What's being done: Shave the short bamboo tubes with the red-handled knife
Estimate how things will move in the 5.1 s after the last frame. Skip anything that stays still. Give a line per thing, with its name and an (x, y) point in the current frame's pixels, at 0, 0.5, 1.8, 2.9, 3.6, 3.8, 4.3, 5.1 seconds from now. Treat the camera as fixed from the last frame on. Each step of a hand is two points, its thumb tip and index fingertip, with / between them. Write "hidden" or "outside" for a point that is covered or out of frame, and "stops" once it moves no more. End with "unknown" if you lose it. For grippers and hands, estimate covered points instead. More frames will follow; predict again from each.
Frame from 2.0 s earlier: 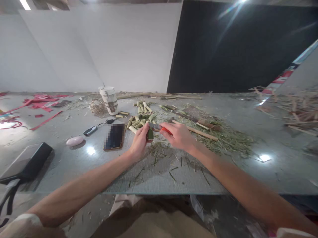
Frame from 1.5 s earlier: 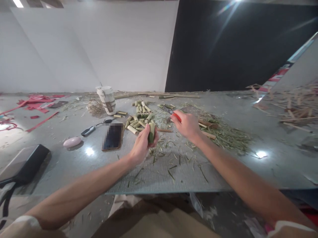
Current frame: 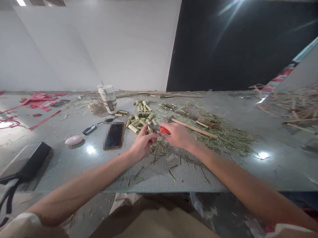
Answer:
left hand: (160, 135)/(153, 130) (161, 133)/(154, 128) (162, 133)/(154, 128) (158, 128)/(152, 131) (160, 129)/(156, 128) (159, 129)/(153, 132) (156, 126)/(149, 136) (158, 133)/(154, 131)
right hand: (159, 134)/(160, 131) (162, 133)/(161, 133) (161, 134)/(158, 130) (161, 132)/(158, 126) (161, 133)/(158, 129) (161, 132)/(158, 126) (161, 129)/(159, 123) (161, 131)/(158, 127)

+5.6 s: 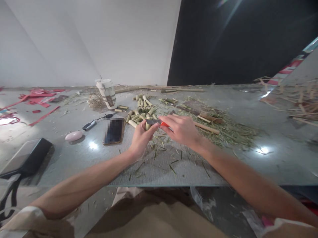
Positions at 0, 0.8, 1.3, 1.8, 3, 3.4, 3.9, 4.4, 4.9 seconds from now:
red-handled knife: (161, 122) (160, 122) (160, 120) (164, 116) (161, 126) (161, 124) (164, 118) (160, 126) (160, 124)
left hand: (160, 123)/(151, 130) (157, 124)/(154, 126) (156, 120)/(148, 128) (155, 120)/(148, 128) (162, 130)/(156, 123) (161, 126)/(155, 125) (159, 123)/(152, 126) (160, 126)/(155, 122) (159, 124)/(154, 124)

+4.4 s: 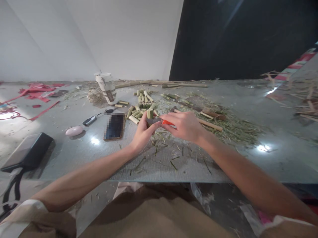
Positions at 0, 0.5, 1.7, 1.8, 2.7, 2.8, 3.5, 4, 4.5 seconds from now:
red-handled knife: (162, 122) (162, 119) (164, 116) (163, 117) (162, 122) (162, 121) (168, 110) (163, 120) (162, 116)
left hand: (161, 122)/(156, 118) (160, 120)/(155, 119) (160, 119)/(152, 123) (161, 120)/(152, 122) (163, 121)/(153, 121) (162, 121)/(153, 121) (161, 119)/(154, 126) (162, 120)/(157, 122) (158, 117)/(152, 126)
right hand: (162, 125)/(161, 121) (163, 124)/(161, 118) (164, 119)/(164, 116) (164, 120)/(163, 116) (163, 125)/(161, 121) (162, 125)/(161, 121) (168, 114)/(167, 110) (163, 123)/(161, 119) (162, 120)/(162, 114)

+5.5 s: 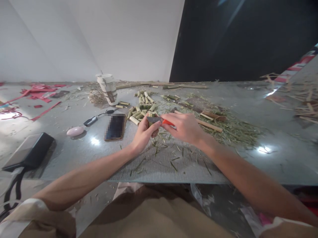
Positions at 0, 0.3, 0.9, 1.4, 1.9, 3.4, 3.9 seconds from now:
red-handled knife: (162, 121) (163, 120) (165, 115) (162, 121) (164, 115) stops
left hand: (162, 121)/(157, 120) (163, 120)/(155, 123) (159, 117)/(151, 126) (161, 124)/(157, 121) (159, 118)/(151, 127) (158, 117)/(149, 127) (149, 112)/(153, 126)
right hand: (162, 124)/(161, 120) (163, 124)/(161, 119) (164, 119)/(163, 114) (162, 125)/(160, 119) (165, 119)/(163, 115) stops

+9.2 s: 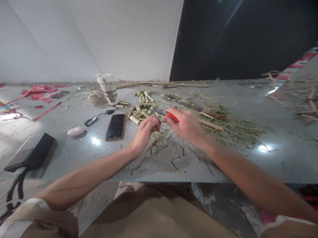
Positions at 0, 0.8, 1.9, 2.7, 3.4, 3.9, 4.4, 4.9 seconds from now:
red-handled knife: (166, 114) (166, 114) (166, 115) (166, 116) (165, 117) (163, 123) stops
short green bamboo tube: (154, 124) (154, 124) (153, 124) (152, 122) (144, 115) (148, 118) stops
left hand: (158, 120)/(157, 128) (157, 120)/(157, 130) (157, 123)/(157, 129) (157, 123)/(157, 128) (159, 118)/(150, 116) (164, 123)/(154, 119) stops
right hand: (166, 118)/(165, 115) (166, 119)/(166, 116) (164, 120)/(166, 117) (164, 120)/(166, 118) (164, 122)/(164, 122) (163, 128)/(162, 125) stops

